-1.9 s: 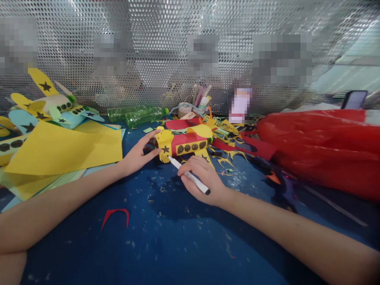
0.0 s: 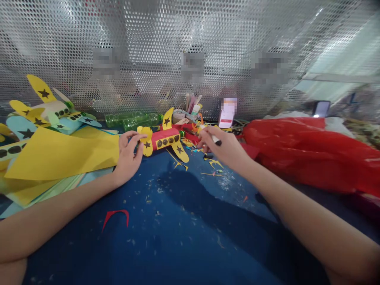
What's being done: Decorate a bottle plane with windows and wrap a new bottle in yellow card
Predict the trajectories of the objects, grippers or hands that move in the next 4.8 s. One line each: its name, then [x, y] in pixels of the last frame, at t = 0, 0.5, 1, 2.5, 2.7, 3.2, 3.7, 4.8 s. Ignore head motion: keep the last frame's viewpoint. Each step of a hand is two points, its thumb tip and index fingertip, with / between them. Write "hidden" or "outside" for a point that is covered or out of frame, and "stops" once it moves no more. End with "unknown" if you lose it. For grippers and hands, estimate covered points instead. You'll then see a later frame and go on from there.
red and yellow bottle plane: [163, 139] [163, 139] [163, 139] [163, 139] [163, 139] [163, 139] [161, 139] outside
white marker pen: [210, 137] [203, 139] [182, 169] [188, 179] [188, 178] [207, 141] hidden [218, 151]
left hand: [142, 144]/[147, 136] [162, 173]/[168, 165] [167, 183]/[168, 175] [165, 175]/[159, 172] [167, 176]/[160, 174] [161, 165]/[163, 160] [145, 142]/[134, 132] outside
right hand: [201, 138]/[200, 142] [199, 151]/[197, 149] [171, 180]/[176, 182] [185, 178]/[186, 190] [185, 178]/[186, 189] [195, 150]/[201, 148] [186, 156]/[194, 155] [183, 162]/[188, 162]

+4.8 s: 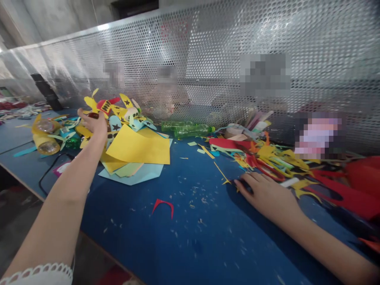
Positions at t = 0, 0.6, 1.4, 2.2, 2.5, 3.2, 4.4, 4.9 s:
yellow card sheet: [140, 146] [140, 146] [140, 146] [188, 147] [227, 150] [258, 148] [251, 148] [242, 157]
green plastic bottle: [188, 130] [188, 130] [188, 130] [188, 130] [188, 130] [191, 131] [188, 162] [191, 164]
left hand: [104, 111]/[96, 100] [166, 130]/[167, 126] [177, 133]/[175, 121] [182, 128]/[184, 126] [201, 126]/[203, 123] [184, 124]/[182, 119] [201, 174]/[208, 151] [204, 178]/[199, 141]
right hand: [236, 180]/[242, 183] [237, 180]/[243, 182] [238, 180]/[243, 182] [237, 179]/[238, 174] [254, 177]/[242, 162] [261, 167]/[260, 162] [261, 166]/[271, 150] [252, 170]/[249, 163]

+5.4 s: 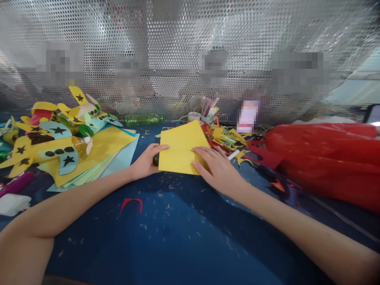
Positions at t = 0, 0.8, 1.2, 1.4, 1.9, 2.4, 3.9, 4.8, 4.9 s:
yellow card sheet: [183, 148] [180, 153] [181, 150] [181, 151] [178, 157] [174, 157] [179, 158] stops
green plastic bottle: [157, 159] [184, 159] [185, 159] [185, 159] [156, 129] [142, 127] [160, 136] stops
left hand: [167, 170]/[171, 148] [166, 164]/[166, 140] [167, 168]/[166, 140] [168, 168]/[166, 140] [150, 138]/[141, 122] [134, 138]/[129, 121] [167, 175]/[165, 173] [157, 163]/[153, 165] [158, 164]/[153, 165]
right hand: [195, 161]/[191, 151] [182, 181]/[181, 159] [181, 183]/[180, 160] [182, 181]/[180, 160] [181, 185]/[178, 170] [190, 180]/[181, 176] [195, 176]/[200, 180] [197, 170]/[207, 175] [198, 170]/[207, 175]

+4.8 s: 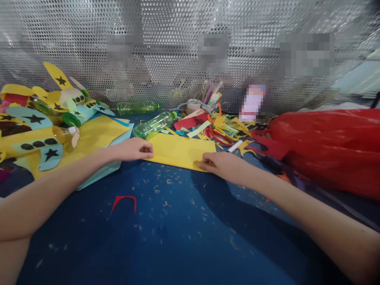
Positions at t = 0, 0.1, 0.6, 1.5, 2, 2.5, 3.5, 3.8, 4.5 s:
left hand: [153, 156]/[148, 158] [153, 156]/[148, 158] [168, 167]/[179, 158] [176, 183]/[182, 164] stops
right hand: [197, 163]/[208, 168] [198, 163]/[208, 167] [197, 162]/[206, 167] [199, 162]/[206, 166] [186, 172]/[179, 164] [187, 174]/[182, 171] [220, 181]/[220, 189] [204, 173]/[208, 177] [186, 178]/[185, 171]

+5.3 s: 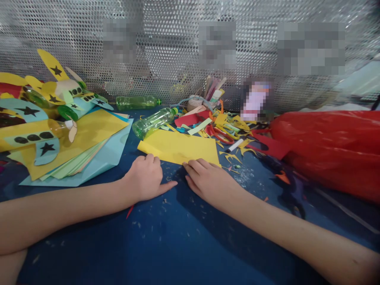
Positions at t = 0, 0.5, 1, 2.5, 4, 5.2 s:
yellow card sheet: [179, 148] [180, 147] [180, 147] [192, 85] [183, 147] [178, 138]
red and yellow scissors: hidden hidden hidden hidden [223, 135] [230, 120]
left hand: [176, 181]/[155, 170] [171, 173]/[145, 171] [167, 167]/[141, 169] [167, 148]/[157, 138] [164, 139]/[169, 142] [157, 135]/[163, 134]
right hand: [186, 175]/[185, 167] [187, 175]/[186, 168] [187, 176]/[186, 168] [224, 138]/[230, 137] [225, 133]/[222, 132] [252, 113]/[235, 123]

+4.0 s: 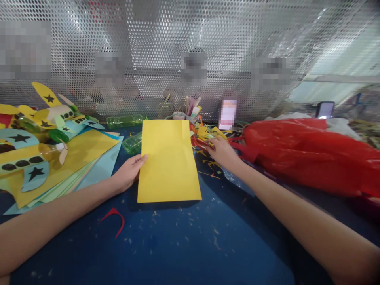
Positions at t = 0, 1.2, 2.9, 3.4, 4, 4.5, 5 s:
yellow card sheet: [168, 160] [164, 152] hidden hidden [149, 140] [132, 122] [124, 118]
red and yellow scissors: [204, 146] [205, 134] [204, 141] [205, 145] [198, 145] [188, 152] [186, 155]
left hand: [151, 155]/[157, 157] [145, 151]/[151, 149] unknown
right hand: [205, 144]/[203, 144] [219, 128]/[210, 136] [210, 128]/[193, 143] [200, 132]/[190, 147] [193, 133]/[189, 149] [185, 145]/[186, 161] [180, 149]/[188, 170]

